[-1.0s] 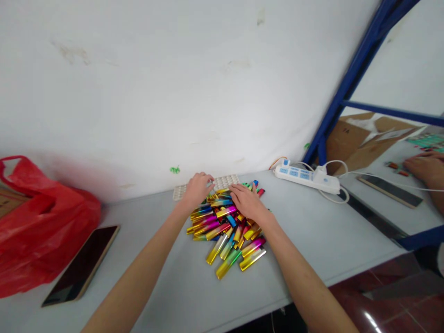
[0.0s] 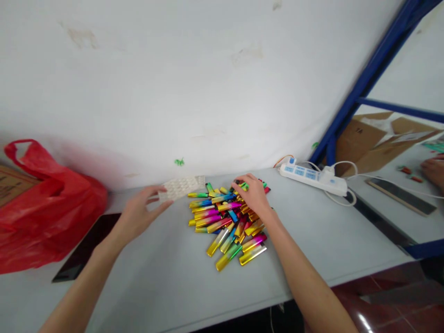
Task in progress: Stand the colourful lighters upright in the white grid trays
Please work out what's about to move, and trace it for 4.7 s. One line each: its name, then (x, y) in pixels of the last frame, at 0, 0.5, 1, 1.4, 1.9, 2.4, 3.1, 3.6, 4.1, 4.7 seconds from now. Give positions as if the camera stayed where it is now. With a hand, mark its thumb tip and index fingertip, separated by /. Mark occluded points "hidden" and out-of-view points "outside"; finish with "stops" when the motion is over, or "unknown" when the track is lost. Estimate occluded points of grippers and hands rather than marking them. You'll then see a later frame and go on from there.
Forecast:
white grid tray: (178, 188) (160, 226) (189, 213) (193, 214) (191, 215) (192, 215) (191, 215) (186, 219) (186, 220) (189, 216)
silver and gold lighter: hidden (230, 191) (230, 181) (227, 184) (221, 190) (216, 197) (205, 205) (178, 205) stops
left hand: (172, 201)/(167, 192) (160, 240)/(158, 214) (187, 229)/(194, 208) (190, 227)/(197, 205) (186, 232)/(184, 213) (188, 233)/(184, 214) (188, 233)/(184, 214) (188, 235)/(182, 214) stops
right hand: (233, 182)/(233, 183) (229, 178)/(229, 180) (225, 182)/(228, 189) (224, 182)/(229, 194) (223, 184)/(228, 205) (214, 188)/(222, 210) (202, 198)/(204, 204) (176, 200)/(185, 204) (175, 208)/(179, 208) (233, 180)/(231, 179)

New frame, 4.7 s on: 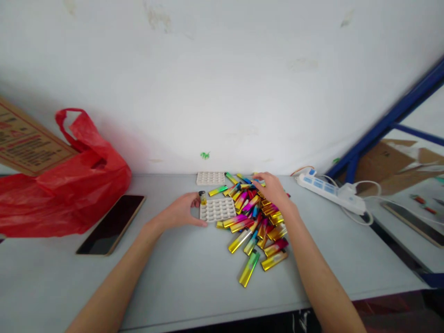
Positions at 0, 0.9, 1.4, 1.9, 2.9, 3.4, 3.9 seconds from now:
blue and gold lighter: hidden (247, 188) (241, 189) (243, 193) (212, 197) (204, 200) (203, 200)
right hand: (254, 181)/(251, 179) (249, 179)/(248, 177) (231, 186)/(235, 198) (234, 189)/(240, 204) (212, 199)/(211, 200) (209, 203)/(214, 203) (263, 257)/(250, 251)

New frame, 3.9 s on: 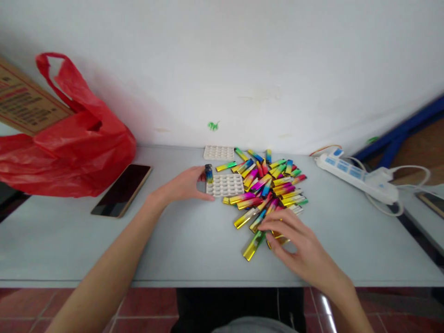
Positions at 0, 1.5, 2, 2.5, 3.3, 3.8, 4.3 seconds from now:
white grid tray: (225, 184) (224, 185) (224, 185) (226, 185) (216, 190) (224, 185) (225, 186)
green and gold lighter: (254, 245) (257, 179) (251, 184) (248, 185) (209, 178) stops
right hand: (269, 236)/(256, 229) (259, 161)/(260, 188) (249, 169)/(253, 196) (248, 172)/(236, 179) (206, 181)/(214, 183) (262, 156)/(260, 163) (254, 155)/(255, 155)

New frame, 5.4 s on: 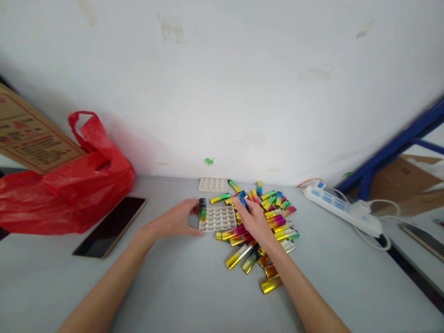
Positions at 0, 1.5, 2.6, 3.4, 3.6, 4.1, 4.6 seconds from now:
blue and gold lighter: (243, 201) (213, 214) (203, 217) stops
blue and gold lighter: (259, 188) (259, 188) (258, 182) (244, 209) (244, 204) (243, 209) (239, 209)
right hand: (234, 199)/(239, 214) (207, 214)/(213, 221) (256, 184)/(257, 181) (249, 192)/(241, 204) (236, 198)/(235, 214) (241, 198)/(243, 221) (239, 197)/(228, 210)

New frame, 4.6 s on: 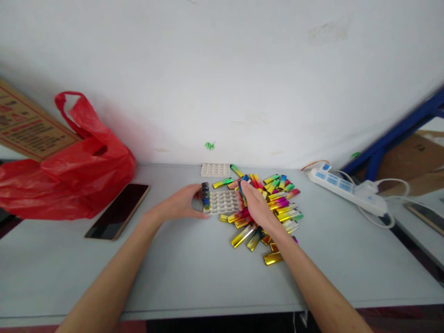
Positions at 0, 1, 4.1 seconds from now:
blue and gold lighter: (242, 192) (206, 207) (205, 207)
green and gold lighter: (237, 171) (237, 171) (225, 196)
right hand: (242, 180)/(231, 193) (206, 208)/(214, 210) (223, 191)/(233, 202)

